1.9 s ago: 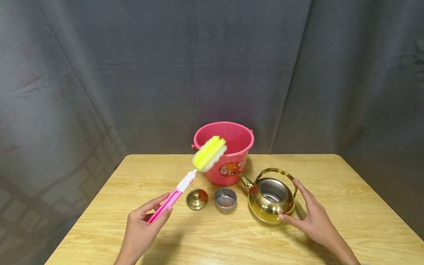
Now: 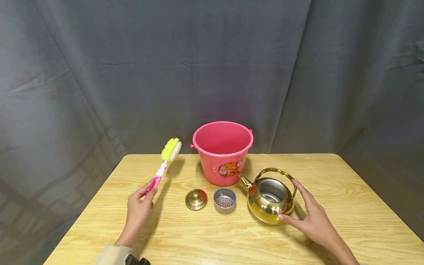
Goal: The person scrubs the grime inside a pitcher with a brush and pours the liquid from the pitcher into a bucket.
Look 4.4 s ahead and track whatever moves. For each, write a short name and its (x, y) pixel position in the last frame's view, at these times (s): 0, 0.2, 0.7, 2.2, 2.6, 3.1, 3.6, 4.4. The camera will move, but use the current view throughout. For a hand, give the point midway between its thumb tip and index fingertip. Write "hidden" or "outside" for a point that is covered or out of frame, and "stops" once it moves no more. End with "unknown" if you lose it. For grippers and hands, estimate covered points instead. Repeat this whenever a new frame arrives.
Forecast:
pink-handled yellow sponge brush: (161, 170) (162, 172) (160, 174) (162, 180) stops
left hand: (155, 185) (156, 186) (155, 186) (154, 199) (154, 201) (155, 204) (156, 203) (231, 180)

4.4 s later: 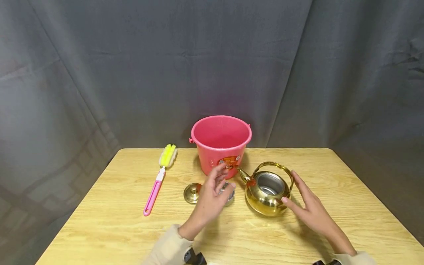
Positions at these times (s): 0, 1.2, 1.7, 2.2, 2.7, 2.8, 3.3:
gold metal teapot pitcher: (267, 194) (270, 194) (271, 194) (274, 192) (271, 188) (269, 184) hidden
left hand: (232, 175) (257, 175) (261, 177) (266, 172) (261, 167) (259, 165) unknown
right hand: (293, 187) (292, 186) (296, 185) (303, 183) (299, 175) (297, 173) unknown

